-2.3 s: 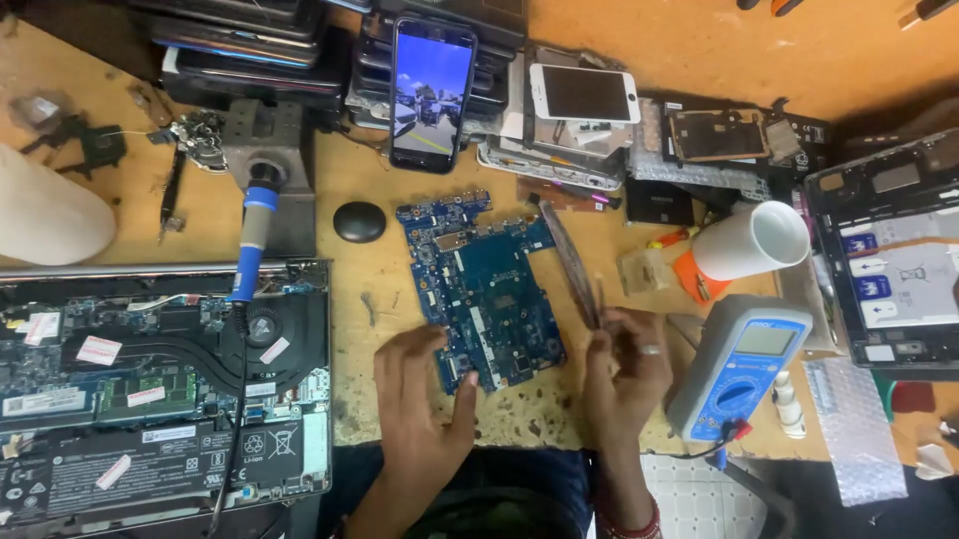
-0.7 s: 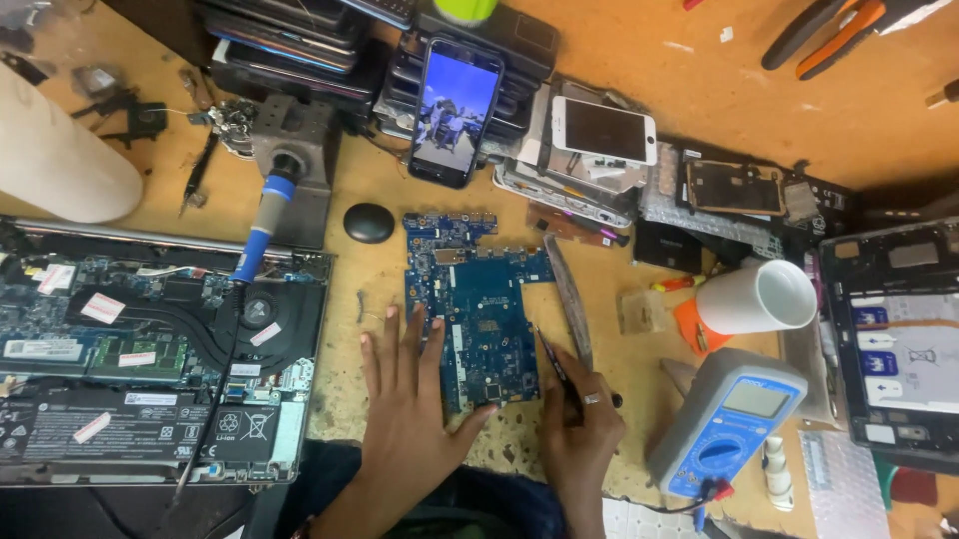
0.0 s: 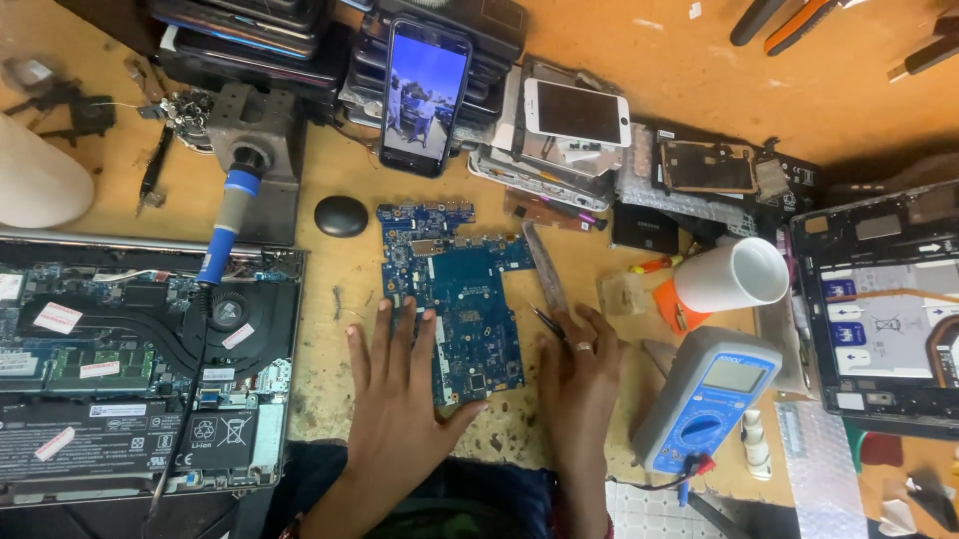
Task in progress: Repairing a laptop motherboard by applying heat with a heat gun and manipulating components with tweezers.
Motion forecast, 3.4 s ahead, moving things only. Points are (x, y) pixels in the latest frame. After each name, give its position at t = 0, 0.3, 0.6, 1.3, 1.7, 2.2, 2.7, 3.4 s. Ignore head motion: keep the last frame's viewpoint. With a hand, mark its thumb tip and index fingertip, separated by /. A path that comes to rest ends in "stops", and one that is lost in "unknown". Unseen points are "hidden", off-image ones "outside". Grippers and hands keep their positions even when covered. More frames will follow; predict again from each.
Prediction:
black tweezers: (553, 326) (544, 328) (573, 339) (529, 321) (545, 325) (540, 332) (504, 364) (505, 371)
flat grey metal blade: (545, 274) (541, 281) (550, 282) (543, 277) (518, 295) (537, 296) stops
left hand: (491, 401)/(431, 314) (489, 399)/(428, 315) (490, 402)/(426, 311) (483, 403)/(490, 361) (484, 399)/(484, 354) (484, 402)/(480, 351) (461, 378)/(397, 311) (449, 377)/(387, 309)
right hand: (548, 337)/(559, 308) (550, 335)/(569, 290) (578, 328)/(578, 306) (521, 322)/(537, 286) (545, 330)/(559, 327) (545, 336)/(559, 316) (496, 349)/(504, 325) (492, 346)/(510, 314)

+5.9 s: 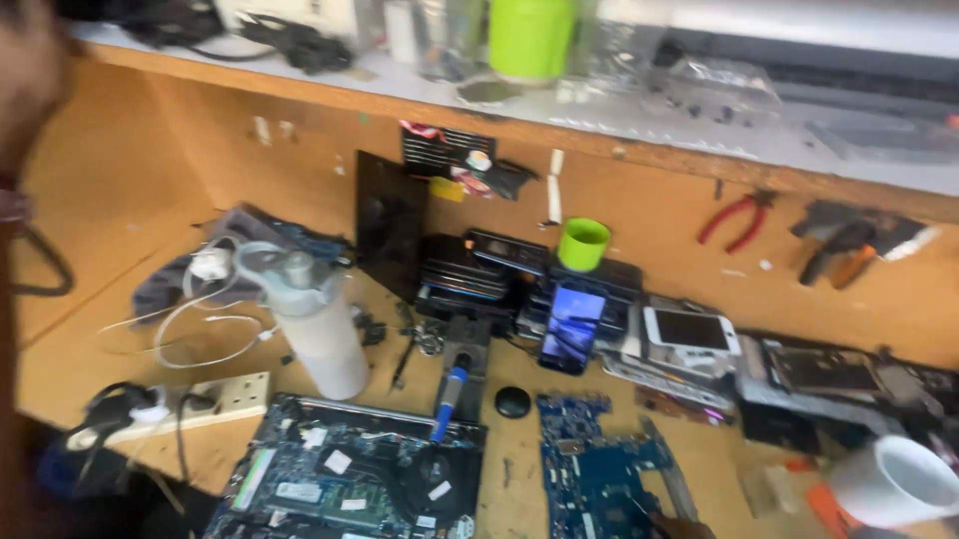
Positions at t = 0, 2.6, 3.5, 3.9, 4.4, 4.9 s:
black heat gun with hose: hidden hidden outside outside outside (567, 512)

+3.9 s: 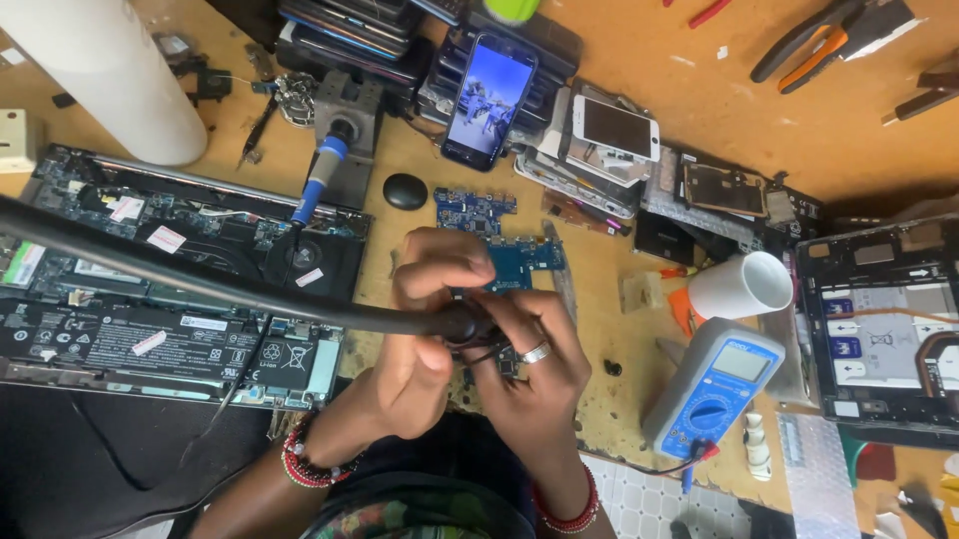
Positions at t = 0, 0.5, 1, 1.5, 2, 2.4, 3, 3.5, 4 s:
teal laptop motherboard: (512, 269) (512, 269) (512, 269) (519, 298) (496, 298) (511, 269) stops
black tweezers: (485, 352) (463, 345) (536, 344) (511, 361) (535, 374) (557, 384) (567, 368) stops
black heat gun with hose: (465, 323) (448, 310) (441, 267) (434, 273) (415, 255) (411, 261) (456, 262) (450, 240) (455, 252)
left hand: (424, 351)/(484, 280) (453, 335)/(473, 276) (436, 288)/(442, 231) (427, 292)/(423, 233) (410, 274)/(415, 225) (409, 282)/(426, 239) (464, 280)/(488, 278) (453, 263)/(490, 261) (462, 273)/(494, 274)
right hand: (476, 319)/(482, 298) (467, 320)/(471, 278) (501, 365)/(544, 322) (475, 382)/(525, 332) (493, 398)/(523, 342) (551, 383)/(558, 348) (556, 389)/(579, 356) (561, 397)/(583, 370) (557, 396)/(580, 373)

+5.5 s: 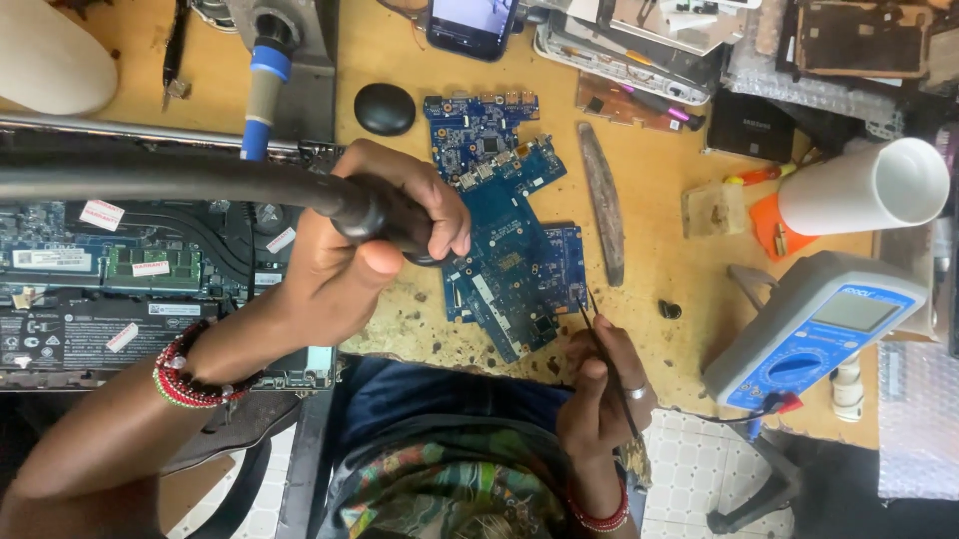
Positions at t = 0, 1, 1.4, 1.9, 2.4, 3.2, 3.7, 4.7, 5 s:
black tweezers: (602, 352) (499, 310) (495, 309) (495, 308) (494, 305) (493, 305) (500, 315) stops
right hand: (594, 366)/(599, 324) (508, 333)/(499, 327) (507, 338)/(494, 325) (504, 335)/(495, 325) (501, 338)/(494, 326) (500, 340)/(492, 323) (503, 336)/(499, 317) stops

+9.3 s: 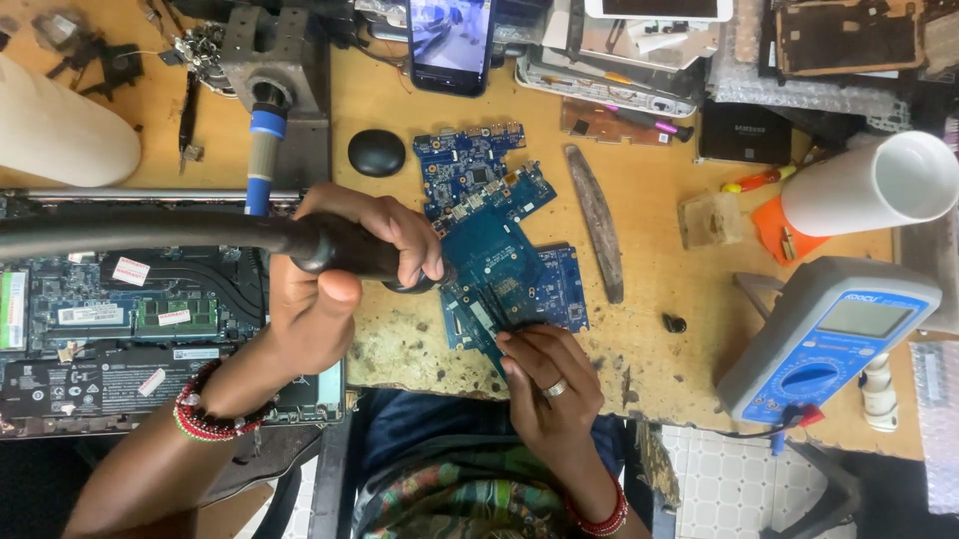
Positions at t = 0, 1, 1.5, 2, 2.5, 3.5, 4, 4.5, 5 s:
black tweezers: (499, 326) (504, 339) (503, 336) (502, 332) (533, 325) (501, 334) stops
left hand: (348, 285)/(388, 242) (345, 283)/(385, 241) (346, 283)/(385, 238) (348, 279)/(386, 236) (353, 276)/(386, 234) (365, 293)/(405, 250) (369, 288)/(404, 247) stops
right hand: (503, 357)/(498, 344) (516, 356)/(514, 346) (508, 359)/(512, 347) (507, 357)/(511, 347) (528, 332)/(531, 326) (505, 345)/(508, 347) stops

